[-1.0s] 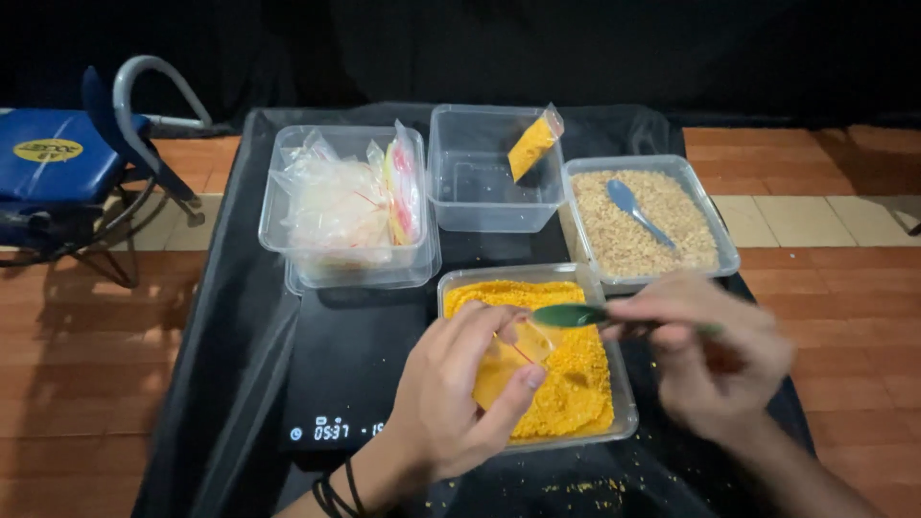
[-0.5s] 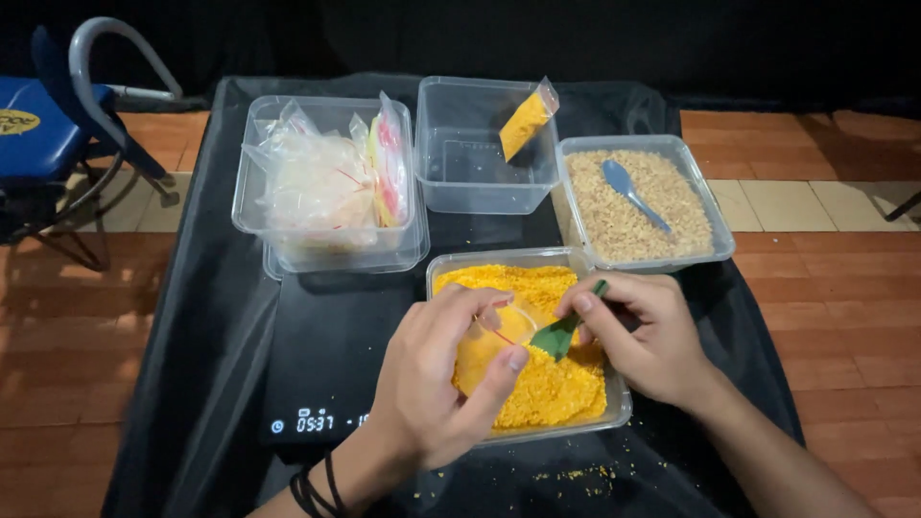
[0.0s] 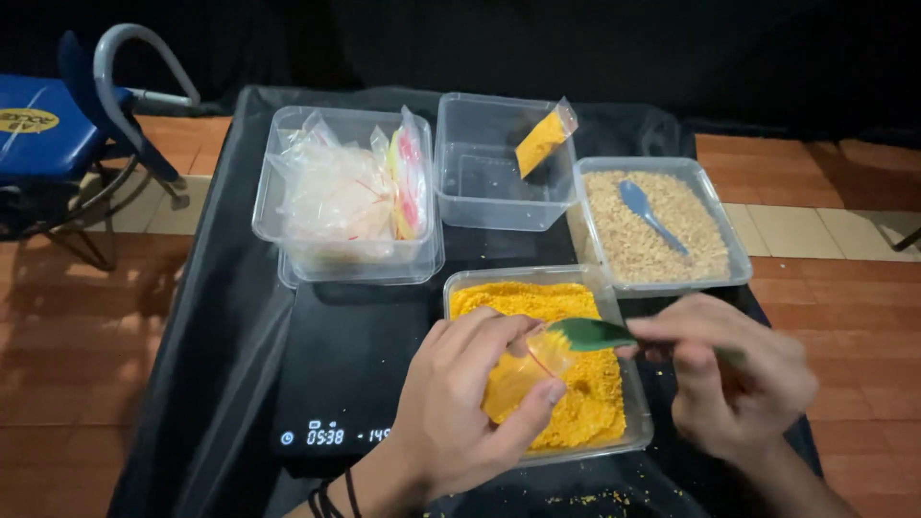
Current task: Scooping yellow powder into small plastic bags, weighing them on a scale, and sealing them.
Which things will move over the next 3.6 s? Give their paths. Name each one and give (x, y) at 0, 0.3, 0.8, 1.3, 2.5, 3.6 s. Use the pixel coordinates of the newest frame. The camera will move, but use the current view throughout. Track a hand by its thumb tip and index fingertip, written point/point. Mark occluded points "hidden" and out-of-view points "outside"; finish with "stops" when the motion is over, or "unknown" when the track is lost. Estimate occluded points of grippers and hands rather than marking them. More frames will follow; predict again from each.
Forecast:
green plastic spoon: (626, 338) (647, 320) (590, 346) (647, 298) (643, 295) (592, 313)
small zip bag of yellow powder: (524, 373) (522, 366) (511, 356) (521, 363) (516, 367) (469, 353)
left hand: (557, 379)/(538, 333) (550, 376)/(531, 329) (542, 368)/(523, 318) (543, 373)/(525, 327) (540, 385)/(528, 332) (484, 367)/(484, 293)
right hand: (679, 353)/(640, 323) (683, 299)/(654, 306) (603, 326)/(580, 336) (695, 269)/(663, 280) (672, 265)/(646, 278) (589, 298)/(590, 268)

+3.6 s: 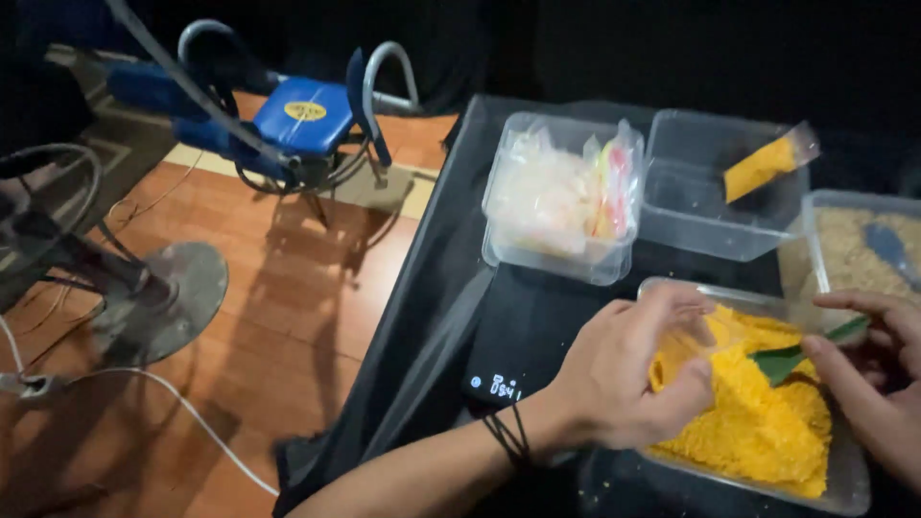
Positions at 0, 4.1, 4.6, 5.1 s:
small zip bag of yellow powder: (682, 345) (629, 353) stops
left hand: (703, 360)/(705, 295) (379, 409)/(372, 375) unknown

